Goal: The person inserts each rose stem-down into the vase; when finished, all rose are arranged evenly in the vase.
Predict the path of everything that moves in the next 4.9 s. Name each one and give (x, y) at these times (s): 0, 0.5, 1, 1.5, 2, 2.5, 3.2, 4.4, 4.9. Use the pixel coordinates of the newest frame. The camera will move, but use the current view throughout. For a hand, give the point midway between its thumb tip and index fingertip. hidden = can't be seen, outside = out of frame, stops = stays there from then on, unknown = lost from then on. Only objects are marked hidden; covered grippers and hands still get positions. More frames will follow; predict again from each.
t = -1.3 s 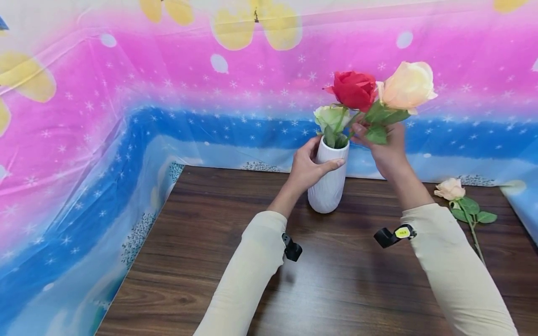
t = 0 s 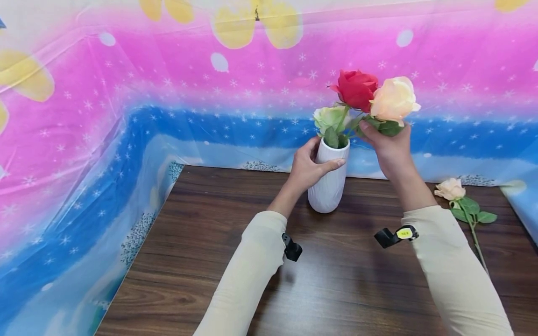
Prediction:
peach rose with open petals: (452, 193) (452, 193) (452, 193) (452, 193) (452, 193) (452, 193) (452, 193) (450, 193) (449, 183)
right hand: (357, 117) (354, 119) (373, 139) (404, 183) (443, 207) (463, 222) (462, 232) (451, 232) unknown

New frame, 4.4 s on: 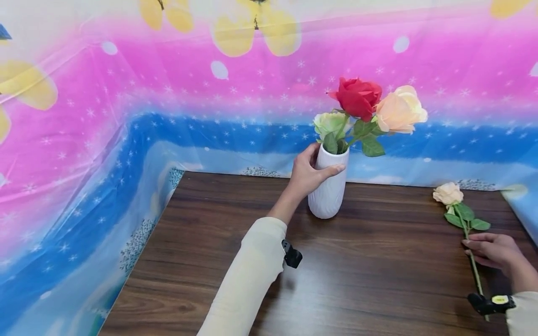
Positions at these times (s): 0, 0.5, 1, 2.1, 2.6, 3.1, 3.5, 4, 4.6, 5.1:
peach rose with open petals: (450, 198) (449, 187) (448, 171) (451, 146) (448, 144) (466, 136) (502, 107) (511, 77) (537, 83) (537, 77)

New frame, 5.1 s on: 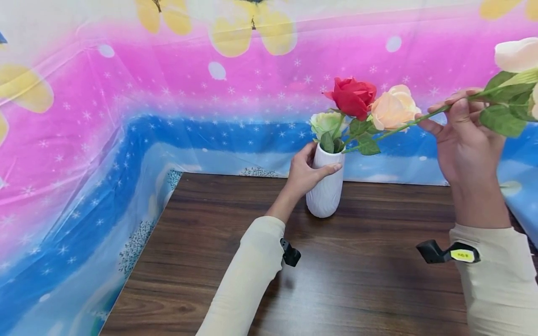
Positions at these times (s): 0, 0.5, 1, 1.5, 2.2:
peach rose with open petals: (523, 75) (506, 83) (483, 74) (424, 89) (348, 115)
right hand: (446, 105) (422, 103) (400, 105) (367, 114) (334, 139)

